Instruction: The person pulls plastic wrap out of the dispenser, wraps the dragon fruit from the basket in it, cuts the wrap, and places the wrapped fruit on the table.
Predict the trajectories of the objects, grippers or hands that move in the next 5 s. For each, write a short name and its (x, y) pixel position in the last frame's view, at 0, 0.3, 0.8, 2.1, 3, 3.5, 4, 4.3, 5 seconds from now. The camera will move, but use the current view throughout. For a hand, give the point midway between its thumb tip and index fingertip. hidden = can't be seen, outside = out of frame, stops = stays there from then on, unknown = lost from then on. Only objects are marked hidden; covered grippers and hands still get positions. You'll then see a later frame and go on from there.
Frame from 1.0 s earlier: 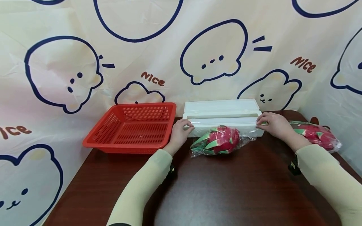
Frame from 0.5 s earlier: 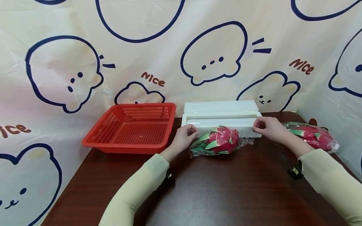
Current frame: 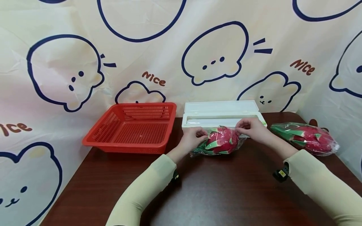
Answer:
pink and green dragon fruit: (219, 141) (219, 141) (219, 141) (219, 141) (220, 145) stops
clear plastic wrap sheet: (221, 138) (220, 139) (219, 139) (219, 141) (220, 145) stops
left hand: (205, 137) (208, 137) (195, 135) (195, 141) (208, 144) stops
right hand: (233, 129) (226, 131) (243, 129) (233, 136) (232, 139) (228, 141) (234, 141) (231, 147) (227, 145)

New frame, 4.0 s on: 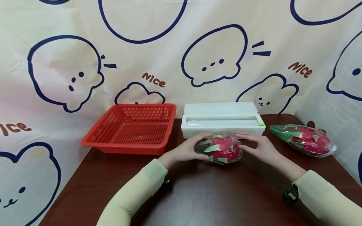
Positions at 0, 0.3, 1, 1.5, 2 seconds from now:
right hand: (233, 142) (230, 147) (226, 146) (223, 141) (224, 136)

